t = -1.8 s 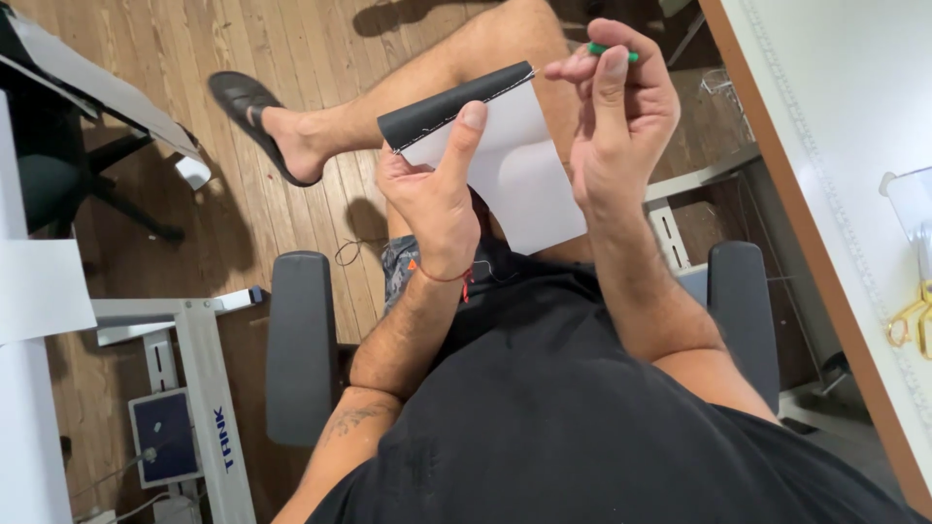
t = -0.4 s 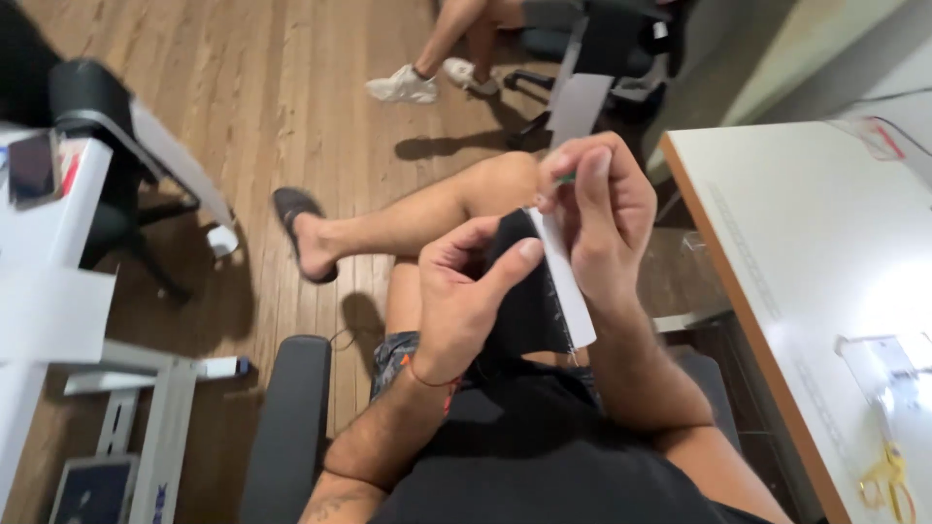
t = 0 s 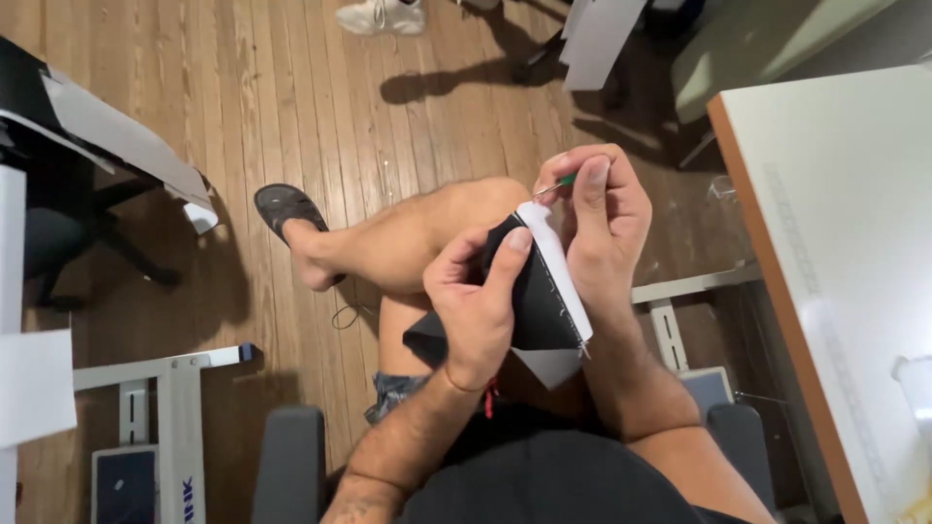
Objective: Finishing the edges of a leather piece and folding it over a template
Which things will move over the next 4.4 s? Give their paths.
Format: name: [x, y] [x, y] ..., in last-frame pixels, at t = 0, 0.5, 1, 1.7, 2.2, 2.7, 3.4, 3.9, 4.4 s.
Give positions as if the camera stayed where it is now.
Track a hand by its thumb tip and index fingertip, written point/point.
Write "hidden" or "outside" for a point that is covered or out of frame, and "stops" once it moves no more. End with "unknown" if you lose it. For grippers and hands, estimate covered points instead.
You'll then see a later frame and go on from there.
black leather strip with white ends: [536, 298] [521, 215] [524, 218] [516, 221] [516, 222] [516, 224] [517, 238] [504, 233] [497, 244]
green-handled seam ripper: [561, 182] [542, 123] [549, 137] [535, 135] [526, 144] [521, 134] [533, 143] [550, 138] [535, 150]
left hand: [527, 227]/[522, 229] [509, 171]/[515, 170] [517, 168]/[513, 164] [507, 169]/[503, 163] [507, 171]/[506, 164] [503, 174]/[511, 164] [501, 180]/[506, 171] [503, 175]/[508, 172] [507, 183]/[515, 182]
right hand: [601, 161]/[557, 176] [566, 92]/[547, 123] [566, 113]/[543, 144] [550, 111]/[528, 142] [544, 107]/[524, 142] [529, 101]/[513, 137] [545, 115]/[530, 146] [567, 115]/[546, 140] [554, 124]/[531, 150]

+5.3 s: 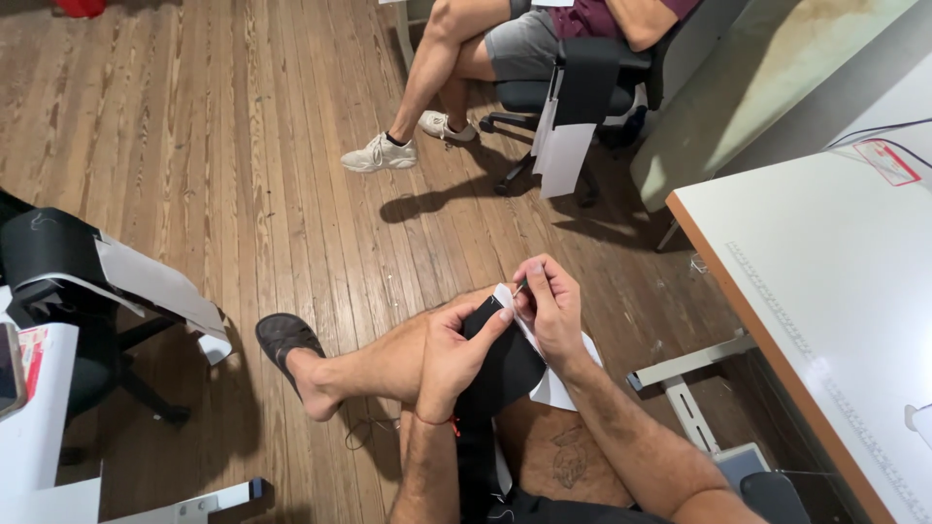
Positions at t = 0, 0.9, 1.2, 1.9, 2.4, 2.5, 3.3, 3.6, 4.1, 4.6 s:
black leather strip with white ends: [507, 367] [497, 371] [496, 373] [540, 421] [548, 441] stops
green-handled seam ripper: [521, 284] [518, 285] [517, 285] [564, 330] [581, 355] [581, 354] [576, 347] [578, 350] [565, 347] [555, 361]
left hand: [520, 300]/[511, 311] [516, 311]/[505, 322] [517, 309]/[506, 320] [539, 367]/[526, 362] [541, 385]/[532, 379] [541, 387]/[531, 380] [543, 383]/[534, 378] [542, 381]/[533, 377] [544, 384]/[536, 379] [531, 381]/[532, 375]
right hand: [536, 262]/[517, 279] [533, 261]/[516, 278] [531, 262]/[512, 279] [576, 308]/[552, 328] [602, 341]/[569, 353] [603, 342]/[569, 354] [605, 329]/[569, 348] [604, 335]/[570, 349] [593, 323]/[563, 346] [570, 321]/[547, 355]

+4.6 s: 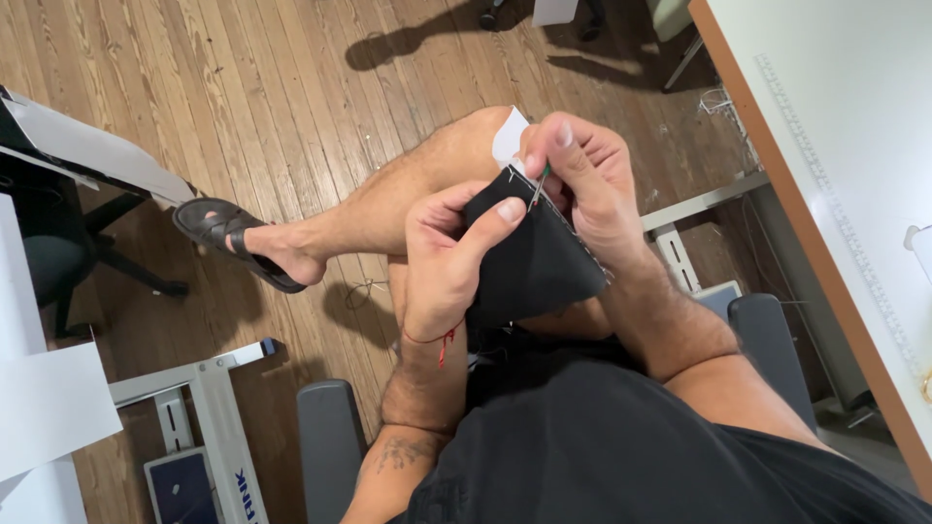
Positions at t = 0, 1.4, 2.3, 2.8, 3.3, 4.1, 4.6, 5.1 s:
black leather strip with white ends: [536, 262] [534, 207] [520, 200] [542, 210] [542, 220] [543, 214] [545, 242] [541, 241]
green-handled seam ripper: [543, 176] [595, 114] [618, 177] [679, 315] [753, 232] [662, 236] [650, 260] [646, 213]
left hand: [516, 202]/[517, 197] [509, 150]/[505, 153] [524, 180]/[493, 199] [501, 271]/[516, 281] [519, 260]/[533, 271] [565, 235]/[581, 241] [556, 282]/[577, 305] [567, 252]/[571, 229]
right hand: [562, 121]/[534, 171] [522, 154]/[604, 151] [549, 191]/[623, 210] [588, 224]/[658, 289] [748, 251]/[690, 237] [588, 236]/[616, 219] [608, 267]/[627, 272] [565, 263]/[606, 204]

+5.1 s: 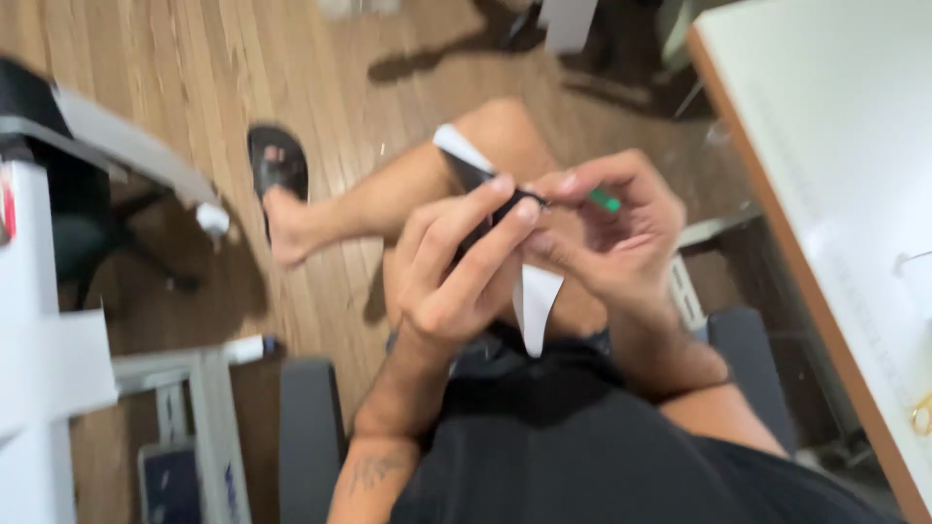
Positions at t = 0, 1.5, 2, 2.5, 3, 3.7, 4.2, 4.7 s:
black leather strip with white ends: [502, 218] outside [466, 266] [478, 205] [476, 216] [460, 211] stops
green-handled seam ripper: [601, 199] [523, 51] [563, 128] [539, 133] [538, 145] [544, 131] [535, 140] [535, 140]
left hand: [521, 227]/[525, 204] outside [487, 170]/[484, 151] [490, 143]/[490, 141] [481, 144]/[487, 154] [478, 148]/[476, 155] [481, 153]/[478, 158] [483, 157]/[479, 160]
right hand: [527, 244]/[566, 191] [427, 117]/[416, 35] [532, 141]/[531, 108] [507, 169]/[515, 134] [498, 171]/[514, 144] [530, 133]/[523, 131] [519, 143]/[516, 148] [522, 141]/[516, 150]

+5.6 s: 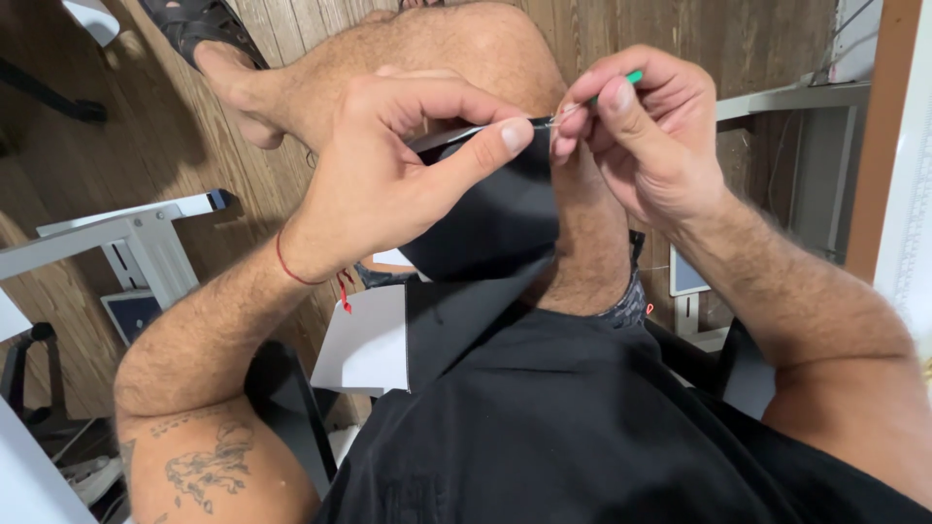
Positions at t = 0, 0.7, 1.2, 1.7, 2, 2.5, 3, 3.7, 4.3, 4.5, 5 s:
black leather strip with white ends: [488, 233] [467, 243] [513, 293] [511, 311] [515, 310] [468, 252] [430, 185] [432, 185] [441, 185] [445, 184] [436, 178]
green-handled seam ripper: [604, 92] [659, 162] [651, 178] [642, 195] [613, 191] [558, 106] outside [551, 137] [548, 144] [547, 140] [538, 123]
left hand: [528, 126]/[532, 137] [554, 178]/[519, 120] [517, 250]/[490, 252] [566, 303]/[534, 296] [552, 312]/[533, 289] [506, 200]/[430, 235] [443, 112]/[406, 141] [427, 143]/[464, 121] [460, 153]/[470, 144] [463, 151]/[472, 146] [451, 144]/[478, 143]
right hand: [608, 91]/[579, 95] [576, 164]/[593, 177] [591, 208]/[591, 192] [560, 231]/[564, 244] [556, 230]/[556, 240] [497, 145]/[506, 159] outside [525, 132]/[538, 121] [524, 135]/[532, 131] [522, 133]/[529, 129] [526, 119]/[525, 113]

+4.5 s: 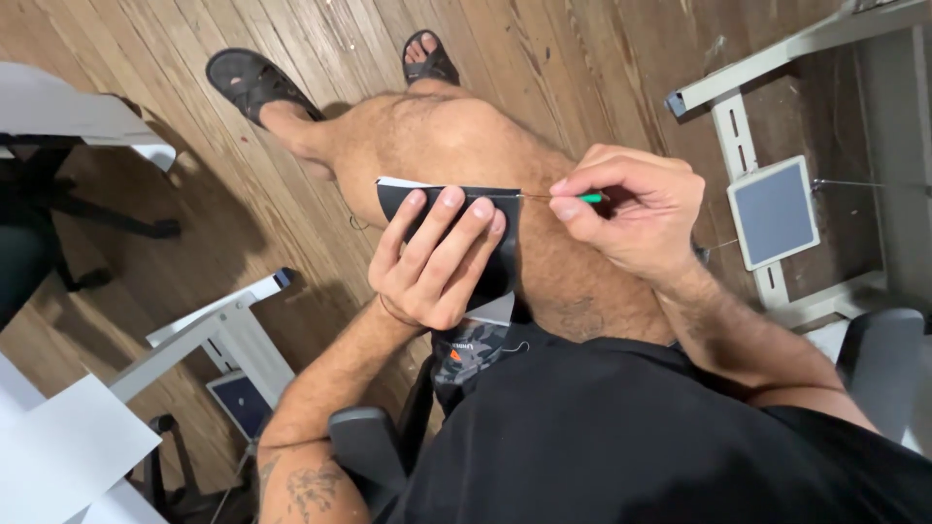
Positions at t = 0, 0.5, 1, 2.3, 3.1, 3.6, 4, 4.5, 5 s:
black leather strip with white ends: [488, 262] [478, 261] [477, 267] [447, 315] [447, 340] [468, 444] [494, 450] [493, 430] [500, 424]
green-handled seam ripper: [578, 196] [565, 180] [575, 174] [538, 194] [531, 226] [565, 345] [595, 342] [623, 338] [624, 331]
left hand: [498, 228]/[506, 220] [485, 226]/[511, 218] [494, 235]/[512, 217] [454, 235]/[436, 196] [483, 319]/[485, 293] [487, 428]/[489, 404] [522, 463]/[514, 460] [529, 444]/[488, 402] [556, 444]/[527, 418]
right hand: [551, 196]/[558, 188] [552, 179]/[550, 173] [545, 178]/[545, 169] [504, 194]/[497, 186] [487, 252]/[480, 227] [484, 370]/[487, 356] [518, 368]/[520, 350] [538, 354]/[542, 330] [555, 346]/[561, 324]

